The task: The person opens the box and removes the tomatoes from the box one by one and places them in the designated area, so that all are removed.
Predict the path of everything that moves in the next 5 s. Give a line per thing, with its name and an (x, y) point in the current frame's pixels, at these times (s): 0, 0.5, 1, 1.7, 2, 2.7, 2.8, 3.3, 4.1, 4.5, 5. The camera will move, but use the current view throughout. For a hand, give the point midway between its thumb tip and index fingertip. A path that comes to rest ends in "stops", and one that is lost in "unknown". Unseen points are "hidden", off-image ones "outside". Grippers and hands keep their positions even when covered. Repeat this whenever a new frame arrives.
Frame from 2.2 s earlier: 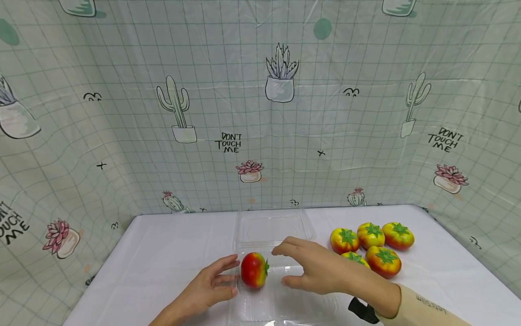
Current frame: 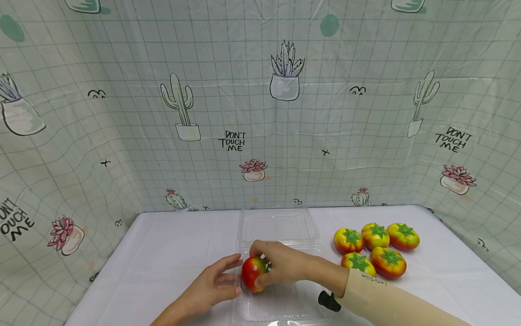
red and yellow tomato with green stem: (256, 273) (256, 271) (258, 268) (271, 265) (279, 263) (310, 259) (315, 257) (342, 250) (372, 245) (386, 245) (398, 242)
right hand: (255, 270) (256, 266) (258, 263) (271, 261) (279, 260) (308, 255) (313, 253) (338, 245) (366, 241) (380, 239) (394, 236)

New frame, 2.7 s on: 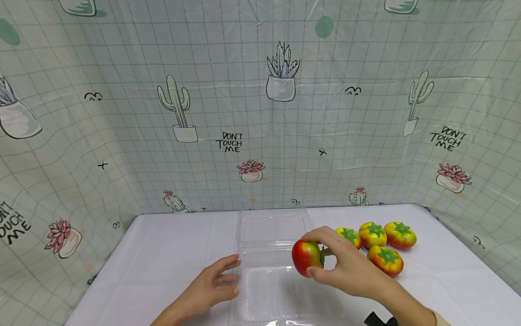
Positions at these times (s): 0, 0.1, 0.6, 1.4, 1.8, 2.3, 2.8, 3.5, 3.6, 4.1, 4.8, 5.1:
red and yellow tomato with green stem: (307, 258) (313, 256) (339, 249) (369, 244) (382, 243) (394, 241) (409, 242) (417, 251) (417, 252) (415, 257) stops
right hand: (305, 254) (311, 253) (335, 245) (363, 240) (377, 238) (391, 235) (403, 235) (408, 245) (407, 246) (406, 252) stops

